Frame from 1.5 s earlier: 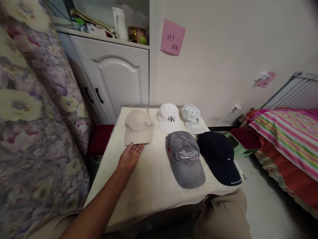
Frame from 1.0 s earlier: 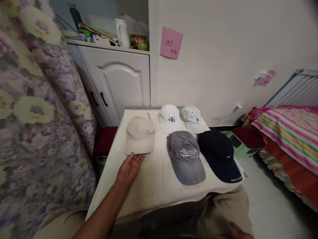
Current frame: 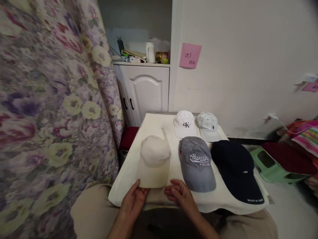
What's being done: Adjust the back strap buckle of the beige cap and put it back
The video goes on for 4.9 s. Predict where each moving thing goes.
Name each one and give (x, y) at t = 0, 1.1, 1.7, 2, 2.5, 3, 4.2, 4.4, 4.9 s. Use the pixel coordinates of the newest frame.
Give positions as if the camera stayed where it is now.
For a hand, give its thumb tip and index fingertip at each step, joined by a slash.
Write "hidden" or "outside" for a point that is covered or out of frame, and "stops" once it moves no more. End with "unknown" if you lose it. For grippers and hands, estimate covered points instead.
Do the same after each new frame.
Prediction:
beige baseball cap: (155, 159) (155, 195) (158, 210) (160, 216) (157, 200) (167, 221) (179, 235) (180, 235) (181, 231)
left hand: (143, 180)/(139, 169) (139, 185)/(144, 177) (130, 193)/(129, 187) (126, 198)/(126, 193) (127, 181)/(136, 164) (146, 199)/(149, 196) (165, 202)/(165, 204) (168, 199)/(168, 201) (160, 196)/(159, 200)
right hand: (172, 187)/(171, 184) (172, 183)/(167, 183) (189, 190)/(181, 182) (195, 193)/(185, 180) (192, 179)/(180, 167) (199, 204)/(192, 194) (195, 189)/(192, 190) (191, 187)/(189, 187) (202, 174)/(198, 176)

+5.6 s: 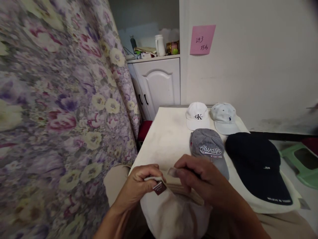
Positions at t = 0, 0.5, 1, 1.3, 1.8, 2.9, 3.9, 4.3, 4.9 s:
beige baseball cap: (175, 209) (174, 211) (173, 213) (171, 214) (171, 214) (174, 215) stops
left hand: (160, 183)/(163, 184) (161, 184)/(161, 188) (158, 184)/(161, 189) (160, 189)/(157, 194) (159, 190)/(155, 193) (164, 188)/(159, 193) (168, 183)/(163, 192) (167, 184)/(160, 191) (173, 185)/(160, 192)
right hand: (176, 172)/(176, 180) (171, 179)/(173, 187) (173, 174)/(174, 182) (172, 176)/(174, 185) (166, 186)/(171, 193) (168, 193)/(172, 197) (172, 189)/(175, 193) (177, 188)/(182, 193) (176, 188)/(181, 194)

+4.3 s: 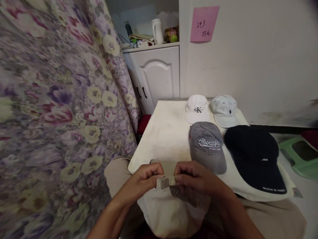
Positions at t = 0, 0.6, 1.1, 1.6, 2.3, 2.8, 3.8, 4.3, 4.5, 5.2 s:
beige baseball cap: (173, 203) (172, 204) (173, 200) (179, 200) (184, 201) (187, 204) (188, 202) (188, 202) (188, 201) (185, 199)
left hand: (165, 176)/(158, 183) (171, 177)/(158, 184) (165, 177)/(160, 188) (175, 179)/(163, 188) (186, 183)/(175, 189) (188, 183)/(177, 191) (185, 171)/(169, 182) (184, 169)/(172, 182) (183, 169)/(172, 183) (179, 176)/(175, 182)
right hand: (174, 180)/(179, 184) (174, 180)/(179, 185) (177, 178)/(182, 183) (180, 181)/(186, 186) (186, 183)/(189, 181) (186, 190)/(185, 181) (187, 189)/(186, 181) (186, 187)/(187, 180) (187, 182)/(188, 180) (197, 177)/(198, 177)

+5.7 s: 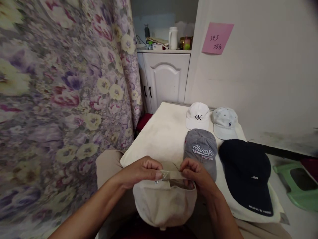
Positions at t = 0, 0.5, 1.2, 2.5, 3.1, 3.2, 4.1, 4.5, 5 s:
beige baseball cap: (165, 196) (166, 202) (144, 201) (158, 195) (158, 188) (158, 187) (159, 187) stops
left hand: (164, 177)/(157, 181) (169, 188)/(161, 187) (153, 164)/(152, 170) (166, 176)/(169, 169) (164, 171)/(166, 164) (164, 171)/(166, 164) (166, 170)/(167, 164) stops
right hand: (182, 172)/(181, 171) (173, 182)/(175, 175) (166, 183)/(168, 176) (170, 172)/(170, 167) (167, 169)/(167, 163) (167, 169)/(168, 164) (169, 168)/(161, 162) (173, 172)/(165, 166) (172, 168)/(161, 164)

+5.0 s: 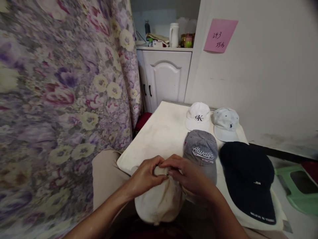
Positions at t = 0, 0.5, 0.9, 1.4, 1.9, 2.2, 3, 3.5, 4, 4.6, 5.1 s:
right hand: (171, 173)/(159, 169) (172, 174)/(170, 173) (170, 167)/(171, 170) (169, 167)/(169, 171) (170, 168)/(174, 171) (171, 170)/(174, 170) (175, 174)/(173, 172) (175, 173)/(174, 174) (173, 172)/(173, 173) stops

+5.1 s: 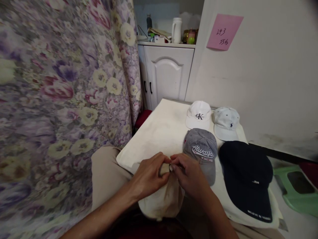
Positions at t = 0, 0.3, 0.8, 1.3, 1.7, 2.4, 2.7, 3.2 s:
beige baseball cap: (160, 192) (161, 192) (161, 193) (162, 193) (163, 194) (162, 194) (158, 193) (152, 193)
left hand: (166, 172)/(170, 165) (166, 174)/(170, 167) (167, 174)/(170, 168) (168, 175)/(170, 170) (169, 176)/(170, 171) (168, 174)/(167, 170) (162, 168)/(160, 171) (159, 167)/(154, 173)
right hand: (174, 166)/(171, 169) (174, 168)/(172, 171) (176, 167)/(172, 173) (173, 168)/(175, 168) (173, 170)/(175, 165) (169, 173)/(170, 163) (167, 171)/(168, 164) (160, 170)/(162, 163)

